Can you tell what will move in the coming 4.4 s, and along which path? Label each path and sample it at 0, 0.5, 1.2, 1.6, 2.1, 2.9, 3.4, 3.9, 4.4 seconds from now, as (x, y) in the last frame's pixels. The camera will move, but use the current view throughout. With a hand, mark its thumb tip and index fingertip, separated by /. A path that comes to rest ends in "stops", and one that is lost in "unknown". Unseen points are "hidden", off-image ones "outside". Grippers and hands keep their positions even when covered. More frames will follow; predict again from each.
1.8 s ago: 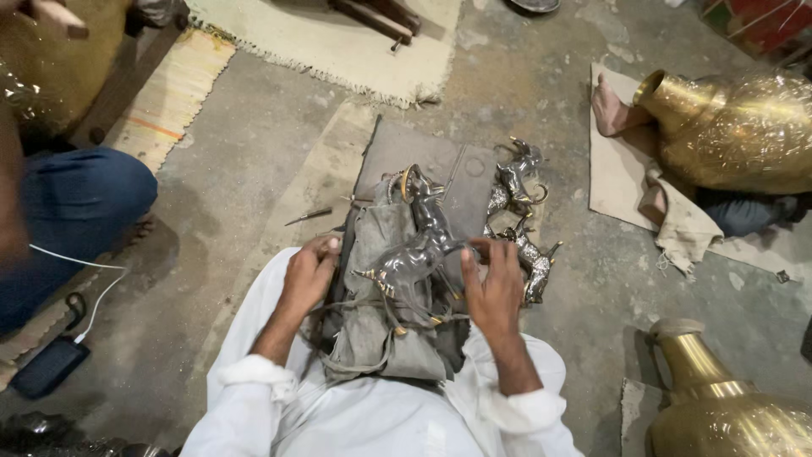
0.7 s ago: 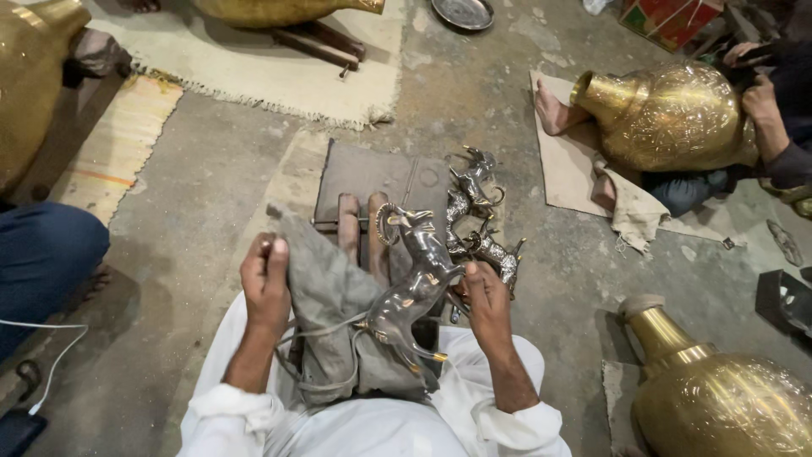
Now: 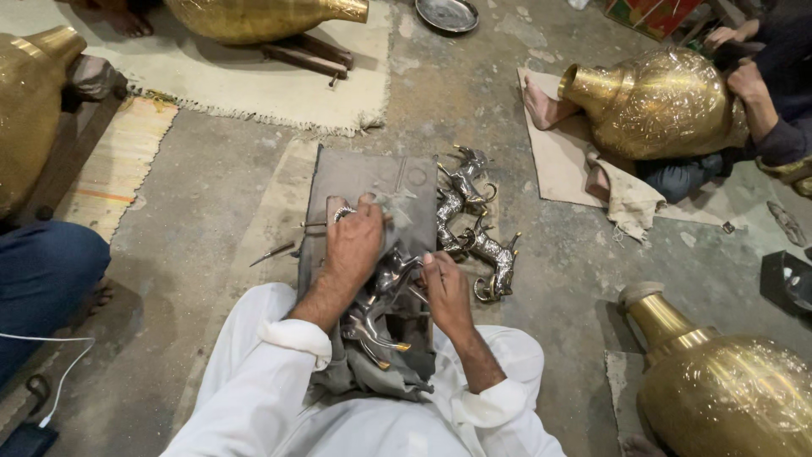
dark metal ram figurine with gold hooves: (384, 287) (385, 295) (383, 299) (379, 313) (376, 293) (410, 207) (361, 282) (371, 269) (363, 286)
grey cloth with strings: (381, 273) (376, 352) (362, 333) (372, 304) (332, 347) (341, 335) (329, 341) (347, 315) (362, 371)
small engraving tool: hidden hidden hidden (366, 292) (301, 298) (264, 318) (288, 338) (310, 358) (332, 377)
left hand: (392, 212)/(378, 212) (421, 253)/(416, 243) (379, 259)/(375, 252) (380, 303)/(368, 295) (310, 306)/(304, 290) (284, 299)/(281, 307) (330, 344)/(309, 354) (340, 245)/(334, 232) (330, 371)/(326, 354)
right hand: (431, 259)/(432, 285) (433, 262)/(428, 286) (428, 263)/(424, 284) (425, 266)/(424, 288) (426, 267)/(422, 286) (453, 224)/(447, 230) (377, 342)/(386, 324) (382, 340)/(390, 324) (376, 336)/(391, 319)

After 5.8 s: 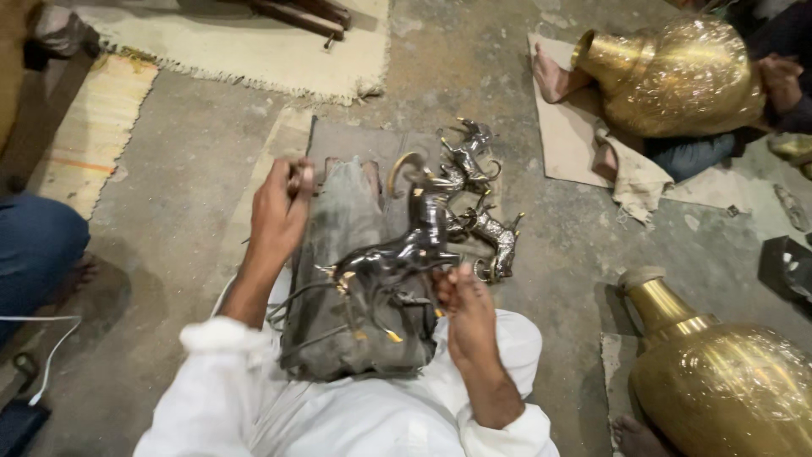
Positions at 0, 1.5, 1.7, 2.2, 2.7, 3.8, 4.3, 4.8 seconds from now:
dark metal ram figurine with gold hooves: (403, 255) (349, 264) stops
grey cloth with strings: (349, 273) (351, 306) stops
small engraving tool: (296, 178) (443, 271) (447, 276) (431, 273) (408, 241) (410, 248) (399, 242) (406, 250)
left hand: (314, 165)/(308, 162) (333, 311)/(299, 286) (312, 303)/(284, 262) (287, 280)/(283, 225) stops
right hand: (467, 270)/(453, 282) (443, 271)/(446, 259) (442, 274)/(442, 269) (434, 268)/(434, 261) (404, 247)/(407, 238) (405, 251)/(407, 244) (394, 244)/(399, 233) (402, 252)/(405, 243)

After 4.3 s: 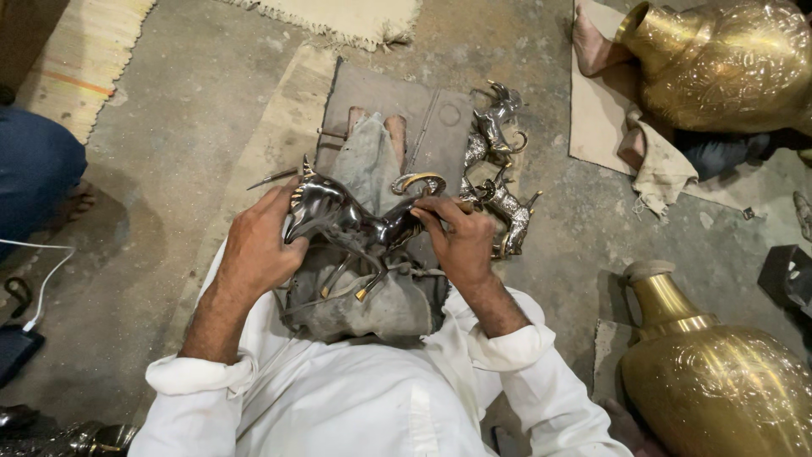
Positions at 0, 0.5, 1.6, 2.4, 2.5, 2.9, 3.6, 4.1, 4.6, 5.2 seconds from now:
dark metal ram figurine with gold hooves: (357, 223) (358, 223) (370, 230) (370, 235) (372, 234) (370, 235) (365, 235) stops
small engraving tool: (420, 209) (426, 219) (451, 213) (443, 199) (445, 200) (443, 204) (436, 214) (433, 225) (432, 235) (429, 243)
left hand: (300, 240)/(295, 176) (300, 241)/(294, 177) (340, 268)/(311, 224) (342, 277)/(316, 228) (342, 275)/(314, 226) (338, 274)/(312, 224) stops
right hand: (414, 211)/(421, 200) (421, 220)/(426, 212) (443, 213)/(447, 205) (435, 197)/(438, 189) (436, 199)/(440, 193) (434, 202)/(436, 196) (431, 213)/(432, 208) (430, 222)/(431, 217) (428, 234)/(430, 227) (426, 240)/(427, 236)

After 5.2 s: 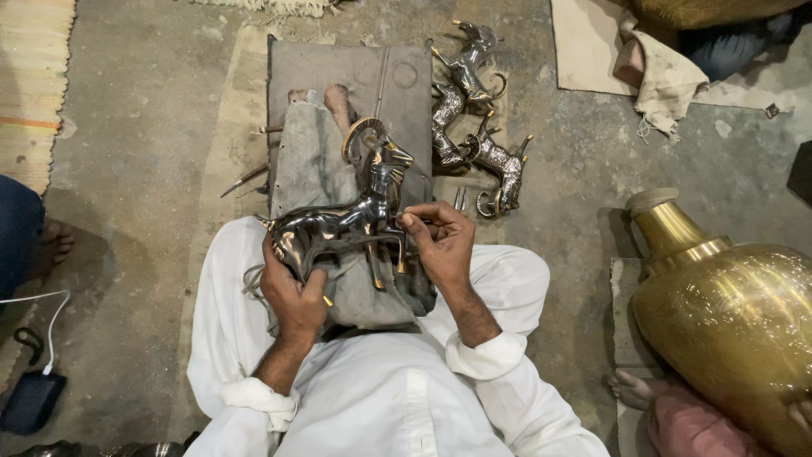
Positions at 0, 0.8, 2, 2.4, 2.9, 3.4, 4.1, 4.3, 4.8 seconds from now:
small engraving tool: (411, 220) (412, 219) (413, 177) (415, 180) (415, 187) (415, 198) (413, 206) (413, 209) (417, 214)
right hand: (406, 218)/(407, 212) (409, 221)/(409, 217) (408, 177)/(409, 166) (410, 180)/(410, 172) (410, 187)/(409, 180) (409, 196)/(408, 191) (407, 205)/(406, 201) (407, 209)/(407, 205) (410, 213)/(410, 207)

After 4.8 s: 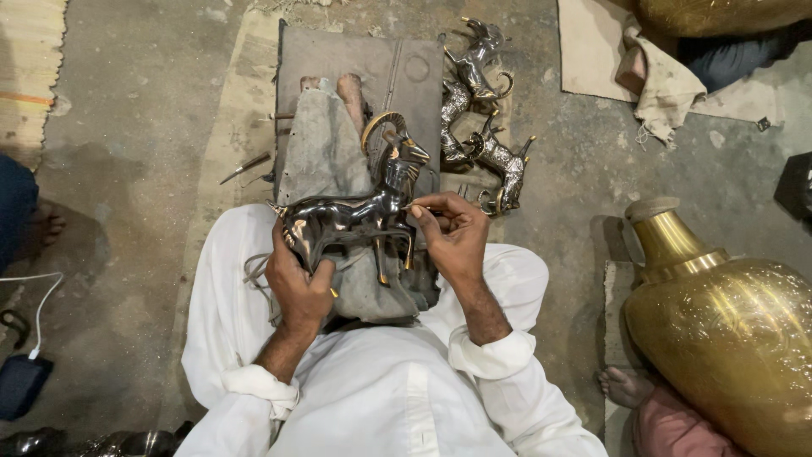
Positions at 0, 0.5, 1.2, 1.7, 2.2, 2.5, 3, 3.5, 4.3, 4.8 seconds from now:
dark metal ram figurine with gold hooves: (349, 216) (350, 215) (354, 214) (360, 210) (378, 206) (375, 218) stops
small engraving tool: (422, 209) (423, 218) (422, 218) (416, 246) (413, 162) (393, 158) (397, 173) (398, 165) (409, 185) (410, 195)
left hand: (323, 261)/(287, 213) (324, 261)/(288, 214) (325, 257)/(292, 208) (334, 252)/(296, 208) (374, 289)/(360, 277) (329, 262)/(319, 256) (324, 203)/(308, 175) (329, 202)/(311, 177) (312, 195)/(309, 176) (309, 192)/(310, 173)
right hand: (416, 208)/(415, 202) (416, 218)/(416, 211) (418, 221)/(417, 217) (408, 250)/(409, 251) (412, 169)/(410, 164) (393, 161)/(392, 151) (392, 176)/(393, 167) (392, 164)/(393, 159) (400, 187)/(401, 181) (402, 198)/(404, 193)

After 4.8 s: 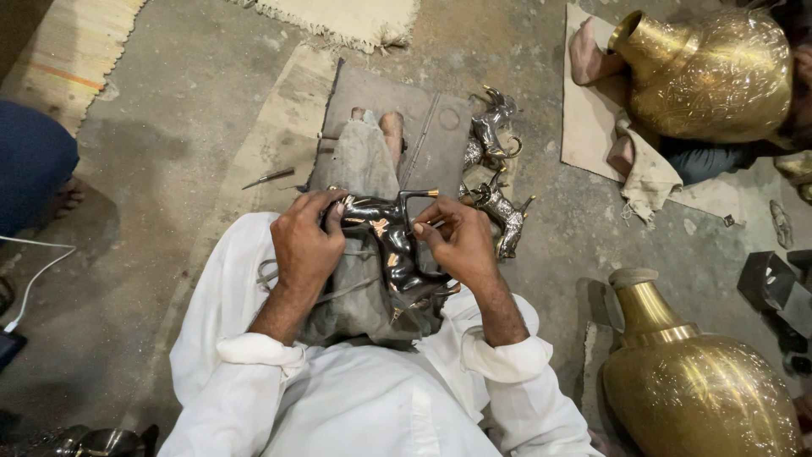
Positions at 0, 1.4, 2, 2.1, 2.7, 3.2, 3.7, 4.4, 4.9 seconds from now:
small engraving tool: (426, 226) (434, 261) (437, 275) (438, 277) (425, 217) (418, 207) (423, 222) (428, 238) (429, 260)
right hand: (419, 227)/(421, 223) (424, 264)/(427, 259) (440, 281)/(433, 273) (441, 281)/(432, 274) (416, 217)/(416, 207) (410, 207)/(413, 200) (413, 221)/(417, 217) (417, 239)/(418, 233) (420, 258)/(421, 252)

